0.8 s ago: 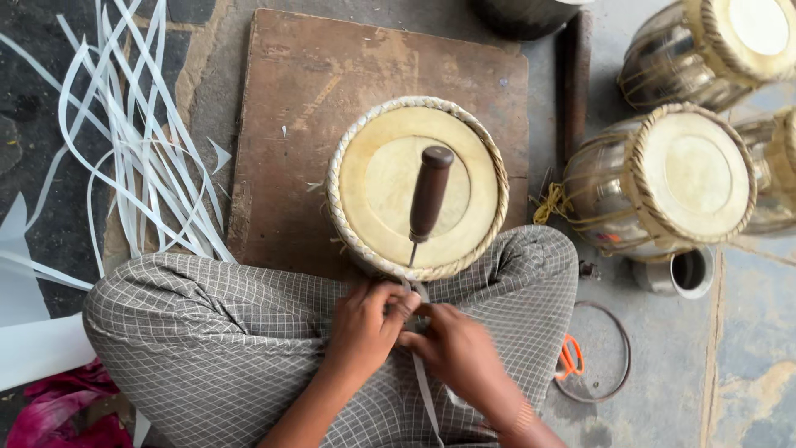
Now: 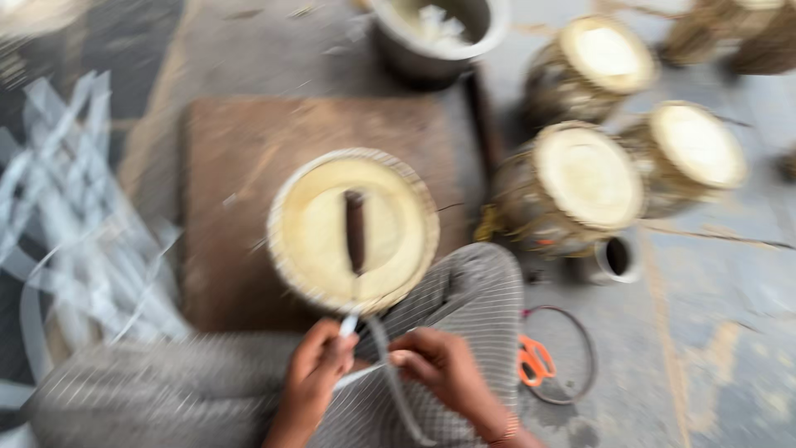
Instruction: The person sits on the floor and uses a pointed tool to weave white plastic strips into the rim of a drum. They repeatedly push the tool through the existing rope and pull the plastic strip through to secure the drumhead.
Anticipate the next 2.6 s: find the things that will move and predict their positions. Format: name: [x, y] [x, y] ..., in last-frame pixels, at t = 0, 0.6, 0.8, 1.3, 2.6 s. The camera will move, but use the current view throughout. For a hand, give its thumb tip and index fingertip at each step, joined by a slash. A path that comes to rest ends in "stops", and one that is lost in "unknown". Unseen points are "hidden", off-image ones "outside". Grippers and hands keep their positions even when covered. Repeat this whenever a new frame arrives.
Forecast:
white plastic strip: [368, 348] [371, 353] [374, 355] [376, 364] [345, 362]
left hand: [345, 340]/[348, 351] [364, 365]/[370, 340] [377, 371]/[377, 366] [386, 363]/[389, 367] [351, 330]/[354, 323]
right hand: [394, 355]/[395, 353] [376, 362]/[379, 354] [390, 361]/[386, 351] [386, 356]/[394, 351] [339, 401]/[349, 399]

